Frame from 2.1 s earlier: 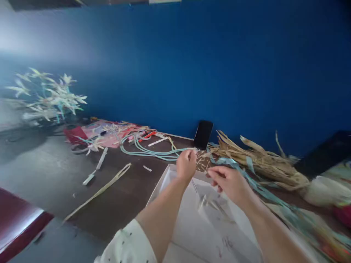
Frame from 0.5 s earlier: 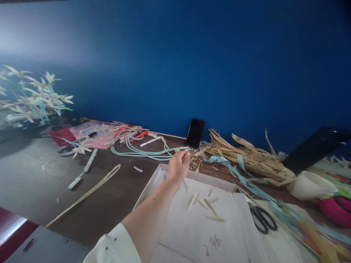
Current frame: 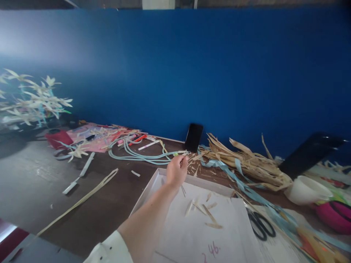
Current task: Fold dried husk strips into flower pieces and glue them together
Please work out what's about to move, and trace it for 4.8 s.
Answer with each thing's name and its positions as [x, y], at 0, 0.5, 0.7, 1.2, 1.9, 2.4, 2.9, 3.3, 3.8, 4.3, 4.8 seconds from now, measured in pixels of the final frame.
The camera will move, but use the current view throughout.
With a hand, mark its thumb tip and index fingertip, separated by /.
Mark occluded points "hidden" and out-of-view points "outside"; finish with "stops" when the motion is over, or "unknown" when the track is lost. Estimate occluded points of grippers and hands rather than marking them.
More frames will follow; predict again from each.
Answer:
left hand: [186, 158]/[188, 160] [186, 158]/[189, 159] [186, 158]/[188, 160] [188, 159]/[190, 161] [187, 159]/[189, 163] [187, 158]/[189, 161] [188, 161]/[188, 165] [190, 162]/[190, 165] stops

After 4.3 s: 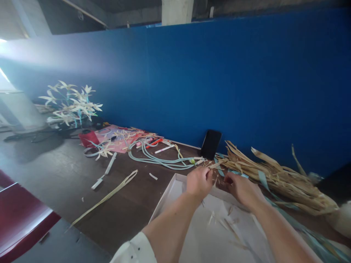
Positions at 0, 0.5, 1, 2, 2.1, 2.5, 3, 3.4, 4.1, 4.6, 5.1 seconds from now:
small folded husk flower piece: [213, 167] [214, 168] [211, 167] [207, 169] [206, 168] [207, 171] [208, 172] [207, 170] [205, 167] [206, 167] [209, 168]
left hand: [211, 171]/[210, 176] [211, 172]/[210, 175] [207, 169]/[207, 173] [206, 170]/[203, 175] [205, 169]/[201, 175] [204, 171]/[200, 178] [209, 175]/[200, 182] [207, 170]/[202, 176] [203, 166]/[200, 173] [204, 167]/[200, 174] [207, 170]/[204, 176]
right hand: [227, 183]/[226, 183] [230, 183]/[227, 181] [235, 183]/[230, 180] [230, 185]/[227, 184] [229, 185]/[226, 186] [227, 192]/[223, 192] [225, 191]/[222, 194] [222, 185]/[217, 184] [210, 199]/[209, 200] stops

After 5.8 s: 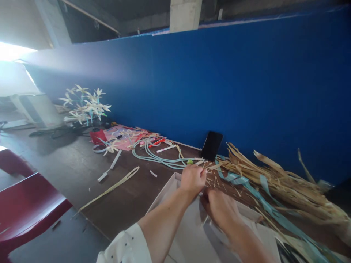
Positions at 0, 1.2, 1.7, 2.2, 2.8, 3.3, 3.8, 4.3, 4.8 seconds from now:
small folded husk flower piece: [207, 167] [215, 176] [213, 171] [206, 167] [215, 174] [216, 176] [213, 178] [217, 177] [219, 177]
thin wire: hidden [215, 183] [214, 182] [222, 179] [218, 179] [218, 180] [234, 171] [222, 179] [219, 181]
left hand: [206, 170]/[203, 176] [215, 177]/[217, 178] [211, 171]/[214, 172] [204, 164]/[207, 166] [217, 175]/[217, 175] [213, 174]/[212, 176] [213, 180]/[211, 183] [213, 178]/[213, 179] [217, 179]/[219, 180]
right hand: [207, 196]/[206, 199] [219, 187]/[219, 189] [218, 187]/[216, 185] [223, 181]/[221, 181] [220, 181]/[217, 180] [221, 183]/[218, 180] [237, 173]/[235, 172] [225, 181]/[222, 179] [220, 183]/[218, 181]

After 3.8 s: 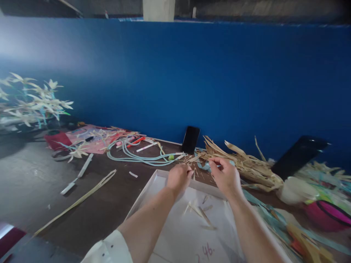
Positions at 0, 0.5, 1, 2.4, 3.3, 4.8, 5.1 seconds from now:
small folded husk flower piece: [192, 169] [196, 168] [197, 168] [196, 168] [192, 161] stops
thin wire: [208, 160] [200, 169] [197, 171] [196, 171] hidden [207, 138] [208, 139]
left hand: [192, 171]/[190, 175] [192, 169]/[193, 170] [195, 170]/[197, 170] [194, 168]/[194, 170] [189, 164]/[190, 166] stops
right hand: [211, 161]/[210, 161] [202, 170]/[200, 169] [198, 172]/[196, 171] [198, 173]/[197, 172] [206, 179]/[205, 178] [215, 164]/[215, 165] [214, 165]/[213, 164]

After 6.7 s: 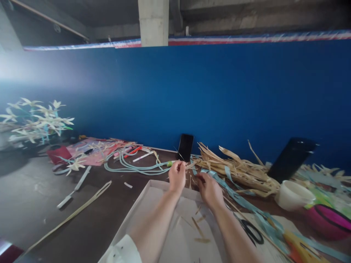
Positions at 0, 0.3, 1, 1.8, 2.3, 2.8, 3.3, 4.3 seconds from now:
left hand: [184, 162]/[186, 164] [181, 162]/[182, 164] [182, 164]/[184, 165] [188, 165]/[189, 168] [188, 167]/[191, 170] [188, 165]/[192, 167] [183, 162]/[184, 164] [181, 162]/[182, 164]
right hand: [200, 180]/[196, 176] [201, 179]/[196, 175] [201, 182]/[195, 179] [196, 173]/[195, 172] [194, 174]/[193, 172] [194, 174]/[193, 175] [193, 174]/[195, 177] [180, 195]/[179, 198]

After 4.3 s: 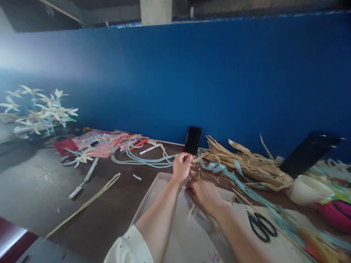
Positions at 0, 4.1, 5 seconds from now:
right hand: [190, 189]/[189, 191] [200, 150]/[197, 155] [236, 154]/[246, 148]

